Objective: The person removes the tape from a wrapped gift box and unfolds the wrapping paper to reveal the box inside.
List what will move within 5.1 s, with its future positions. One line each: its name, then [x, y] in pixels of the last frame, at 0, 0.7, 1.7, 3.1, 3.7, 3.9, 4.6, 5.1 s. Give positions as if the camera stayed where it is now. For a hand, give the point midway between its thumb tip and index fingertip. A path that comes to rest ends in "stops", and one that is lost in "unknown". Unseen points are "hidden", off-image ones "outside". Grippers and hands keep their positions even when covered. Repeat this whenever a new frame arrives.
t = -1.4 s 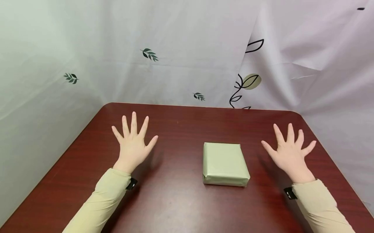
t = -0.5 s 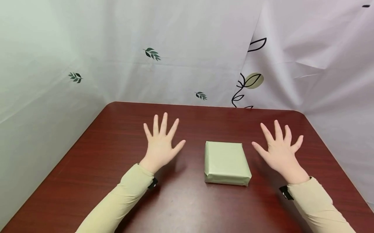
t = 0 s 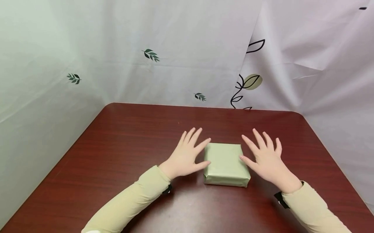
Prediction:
gift box wrapped in pale green paper: [226, 164] [226, 164] [226, 164] [226, 152] [224, 155] [224, 157] [224, 150] [224, 150]
left hand: [207, 151] [211, 170] [208, 174] [205, 157] [201, 156] [202, 156] [202, 138] [202, 140]
right hand: [240, 148] [234, 169] [236, 172] [238, 152] [242, 162] [243, 160] [244, 142] [242, 140]

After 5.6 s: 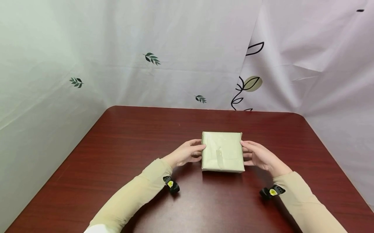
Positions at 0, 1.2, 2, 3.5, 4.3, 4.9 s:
left hand: [202, 144] [203, 147] [197, 139] [227, 149] [229, 160] [229, 161]
right hand: [238, 144] [236, 145] [242, 143] [238, 147] [236, 151] [237, 150]

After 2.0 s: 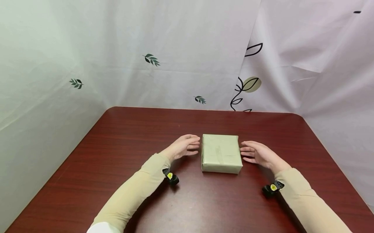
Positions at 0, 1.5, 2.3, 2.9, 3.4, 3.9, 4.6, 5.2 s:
left hand: [197, 139] [226, 149] [228, 160] [228, 161] [229, 161] [236, 161] [238, 164] [238, 164]
right hand: [241, 144] [238, 148] [235, 152] [237, 151] [238, 152] [243, 153] [251, 157] [251, 164]

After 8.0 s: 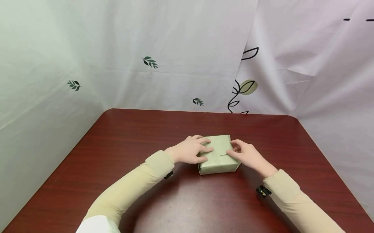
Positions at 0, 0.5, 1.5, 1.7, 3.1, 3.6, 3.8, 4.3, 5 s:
gift box wrapped in pale green paper: [218, 154] [219, 156] [223, 159] stops
left hand: [209, 156] [210, 160] [220, 151] [223, 152] [220, 144] stops
right hand: [227, 148] [226, 143] [222, 140] [222, 140] [228, 151] [224, 161] [224, 160] stops

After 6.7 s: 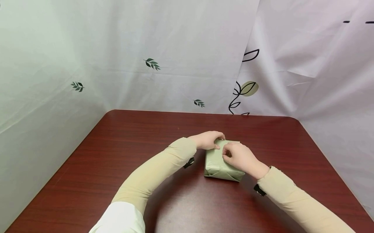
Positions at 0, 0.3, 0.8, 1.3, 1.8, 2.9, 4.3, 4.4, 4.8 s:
right hand: [224, 158] [224, 158] [225, 153] [228, 153] [231, 152] [244, 153] [248, 156] [250, 156] [248, 154]

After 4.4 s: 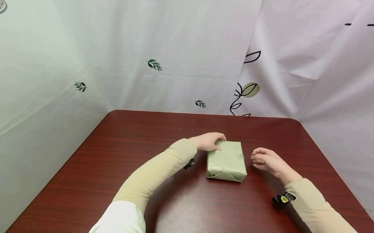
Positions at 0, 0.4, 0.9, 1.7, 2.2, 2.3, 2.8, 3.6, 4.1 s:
gift box wrapped in pale green paper: [226, 161] [226, 161] [225, 161] [226, 157] [225, 154] [225, 154] [226, 150] stops
right hand: [251, 157] [249, 155] [232, 174] [241, 163] [246, 152] [245, 150] [240, 144] [242, 145] [239, 147]

